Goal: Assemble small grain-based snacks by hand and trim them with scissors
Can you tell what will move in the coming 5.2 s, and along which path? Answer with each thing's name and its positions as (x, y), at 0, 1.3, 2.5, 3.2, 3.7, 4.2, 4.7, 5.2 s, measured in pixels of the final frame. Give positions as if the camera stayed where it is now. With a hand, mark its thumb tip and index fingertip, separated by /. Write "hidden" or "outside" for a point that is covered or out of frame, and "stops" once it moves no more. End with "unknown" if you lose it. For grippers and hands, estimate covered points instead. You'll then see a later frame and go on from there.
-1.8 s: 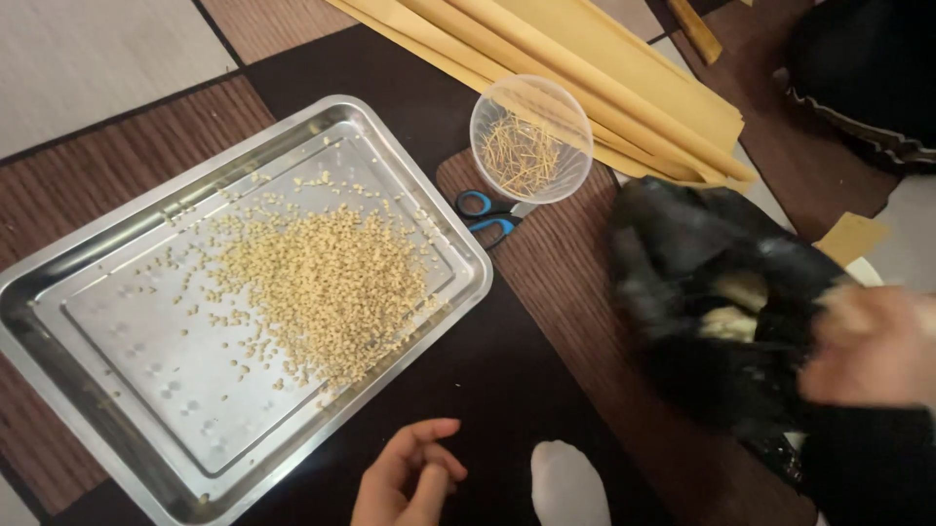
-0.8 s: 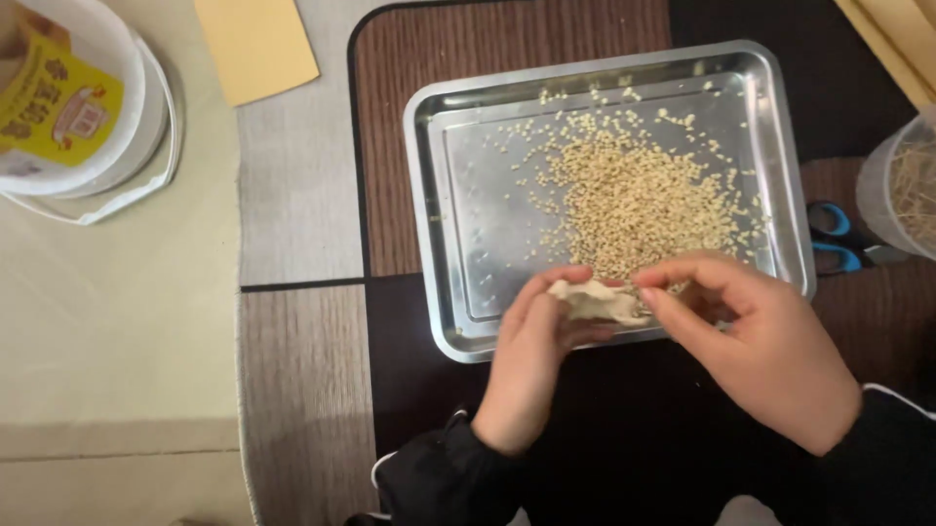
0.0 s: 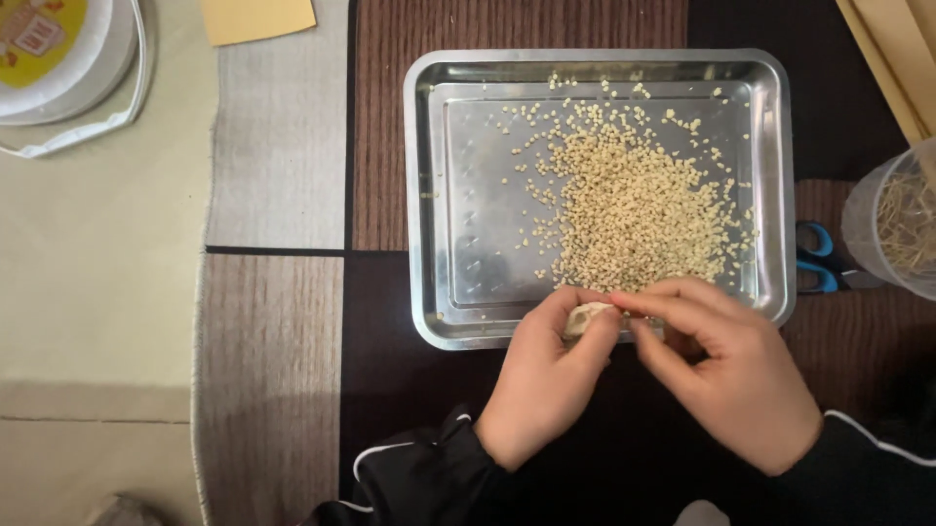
pale strip of dough: (597, 320) (574, 320) (592, 358) (605, 326) (616, 300) (626, 307) (620, 309) (589, 303)
left hand: (612, 314)/(617, 314) (604, 311)/(609, 321) (603, 364)/(602, 330) (595, 339)/(598, 339) (627, 288)/(624, 258) (650, 296)/(654, 299) (658, 295)/(655, 307) (647, 295)/(648, 306)
right hand: (634, 329)/(609, 300) (631, 347)/(642, 349) (696, 276)/(686, 263) (723, 256)/(714, 252) (650, 309)/(627, 283) (663, 300)/(646, 285) (700, 255)/(684, 281) (661, 305)/(637, 283)

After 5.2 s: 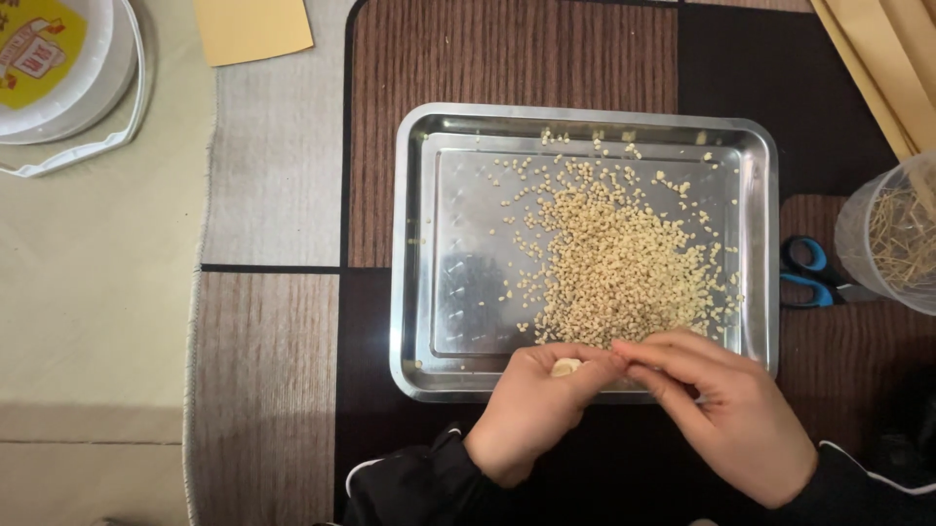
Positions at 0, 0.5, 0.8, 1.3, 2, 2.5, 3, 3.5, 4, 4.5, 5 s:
pale strip of dough: (567, 367) (587, 385) (577, 370) (642, 417) hidden hidden hidden hidden hidden hidden hidden
left hand: (625, 365)/(626, 375) (623, 383)/(623, 412) (623, 356)/(622, 386) (648, 385)/(644, 413) (593, 314)/(596, 295) (555, 232)/(538, 172) (536, 230)/(521, 184) (541, 228)/(533, 196) (548, 222)/(544, 203) (545, 230)/(538, 194) (547, 224)/(550, 210)
right hand: (638, 377)/(616, 352) (659, 352)/(663, 367) (663, 353)/(656, 295) (653, 410)/(637, 382) (836, 487)/(841, 445) (730, 378)/(725, 344) (562, 228)/(564, 183) (564, 224)/(567, 182) (570, 214)/(564, 193) (568, 222)/(561, 179) (568, 227)/(562, 204)

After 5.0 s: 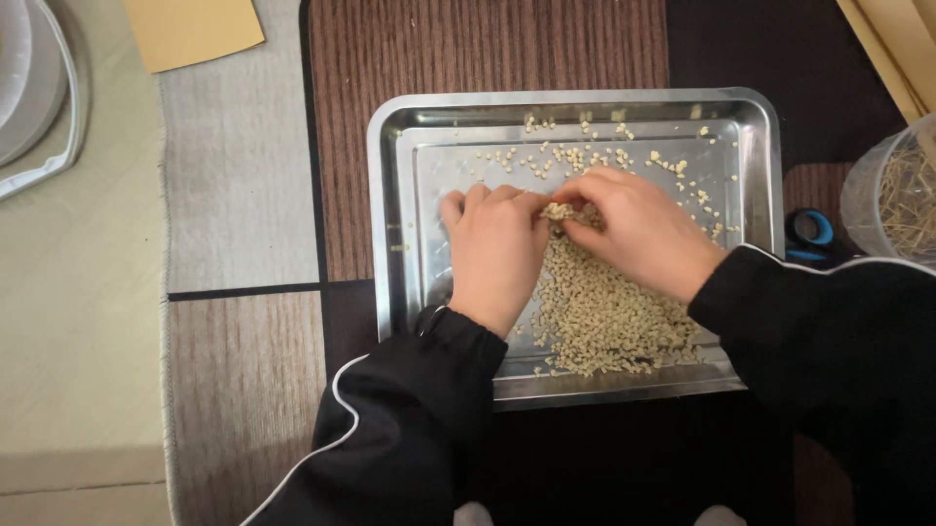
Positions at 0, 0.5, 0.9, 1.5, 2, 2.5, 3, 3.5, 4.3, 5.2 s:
grain-coated dough ball: (557, 212) (565, 231) (579, 275) (604, 316) (627, 322) (636, 324) (654, 328) (672, 312) (670, 327) (644, 349)
left hand: (544, 225)/(547, 209) (555, 232)/(571, 220) (564, 271)/(584, 256) (582, 307)/(599, 289) (599, 325)/(621, 297) (616, 329)/(630, 306) (611, 322)/(623, 306) (620, 342)/(637, 322) (619, 348)/(628, 329) (629, 350)/(657, 322)
right hand: (567, 227)/(560, 202) (582, 246)/(572, 226) (595, 285)/(572, 252) (622, 343)/(588, 287) (637, 351)/(619, 308) (637, 352)/(618, 307) (639, 347)/(626, 317) (660, 323)/(649, 296) (657, 346)/(639, 309) (654, 370)/(636, 325)

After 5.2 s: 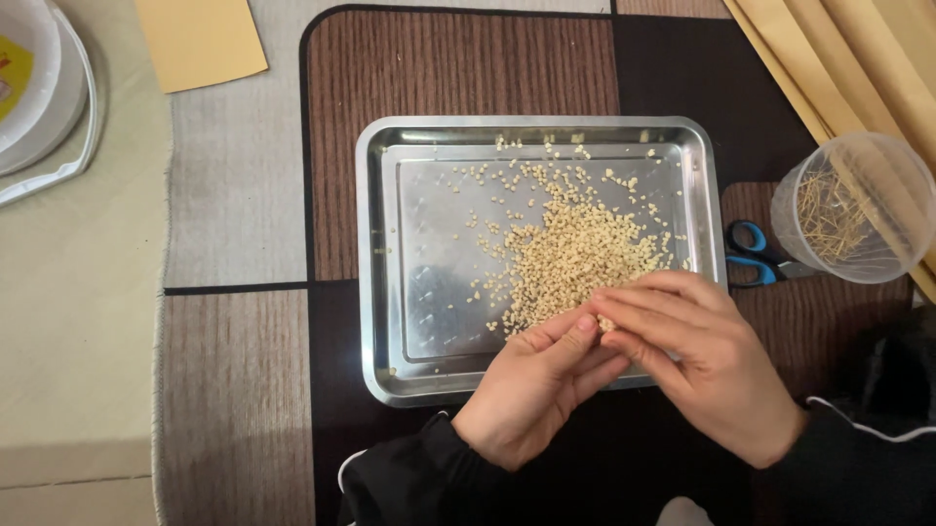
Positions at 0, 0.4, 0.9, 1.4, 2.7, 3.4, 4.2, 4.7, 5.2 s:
black and blue scissors: (768, 260) (768, 260) (768, 260) (768, 260) (770, 294) (768, 302) (781, 388) (612, 381) (605, 361)
grain-coated dough ball: (605, 323) (601, 322) (607, 312) (609, 322) (566, 288) (561, 291) (563, 292) (535, 272) (548, 281)
left hand: (592, 325)/(618, 304) (590, 326)/(612, 302) (589, 317)/(608, 306) (598, 322)/(617, 305) (547, 285)/(566, 274) (543, 282)/(565, 275) (549, 285)/(566, 272) (526, 274)/(533, 255) (541, 285)/(541, 257)
right hand: (614, 339)/(597, 299) (618, 340)/(593, 286) (621, 332)/(608, 295) (609, 337)/(598, 298) (751, 285)/(771, 307) (756, 299)/(781, 295) (758, 418)/(759, 404) (603, 480)/(622, 373) (603, 452)/(622, 356)

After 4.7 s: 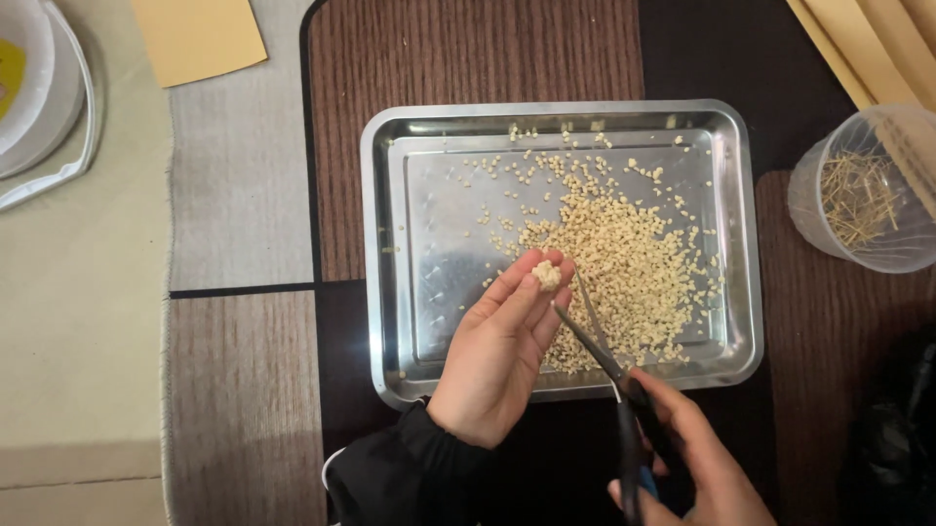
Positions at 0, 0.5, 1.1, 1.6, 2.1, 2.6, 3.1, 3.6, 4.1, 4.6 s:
black and blue scissors: (626, 392) (619, 372) (618, 364) (623, 358) (611, 389) (797, 284) (779, 258) stops
grain-coated dough ball: (546, 275) (559, 283) (561, 277) (555, 275) (528, 280) (431, 226) (434, 234) (433, 247) (399, 232) (408, 165)
left hand: (536, 277)/(544, 256) (552, 289)/(553, 257) (545, 292)/(549, 255) (543, 290)/(543, 257) (501, 269)/(523, 255) (430, 231)/(429, 206) (420, 233)/(426, 216) (423, 256)/(424, 234) (395, 251)/(400, 223) (384, 247)/(382, 219)
right hand: (616, 486)/(637, 376) (616, 458)/(638, 359) (625, 441)/(637, 355) (643, 428)/(643, 347) (633, 473)/(635, 379) (781, 320)/(817, 283) (751, 287)/(755, 257) (429, 275)/(433, 226) (406, 241)/(402, 219) (413, 180)/(412, 156)

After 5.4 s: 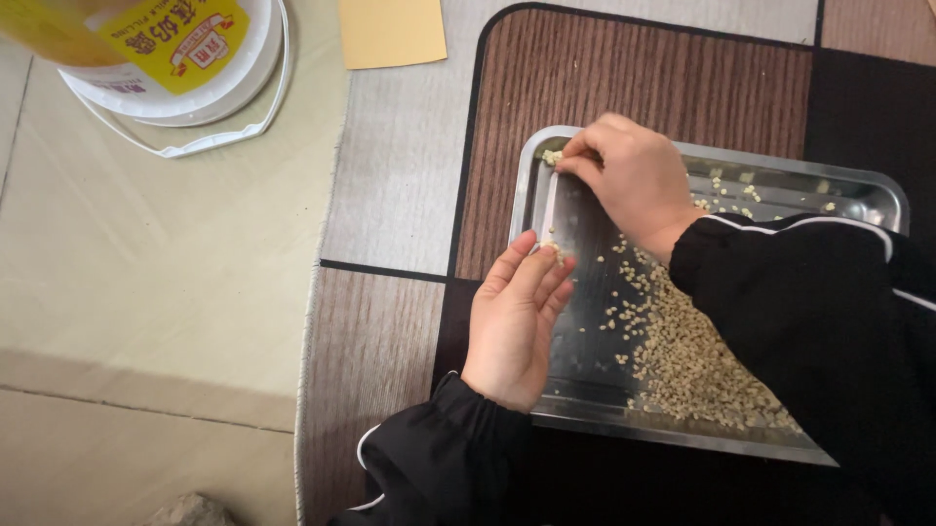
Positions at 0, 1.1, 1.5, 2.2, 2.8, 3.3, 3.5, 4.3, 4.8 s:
left hand: (553, 252)/(540, 239) (546, 169)/(573, 127) (564, 165)/(587, 126) (545, 170)/(565, 149) (550, 151)/(553, 170) (563, 187)/(552, 185) (546, 247)/(534, 237) (544, 232)/(532, 232) (557, 255)/(539, 246)
right hand: (559, 163)/(567, 158) (685, 357)/(666, 341) (683, 376)/(662, 365) (671, 380)/(647, 376) (676, 382)/(651, 380) (679, 383)/(654, 381) (681, 386)/(656, 386) (677, 401)/(650, 400) (679, 410)/(651, 408)

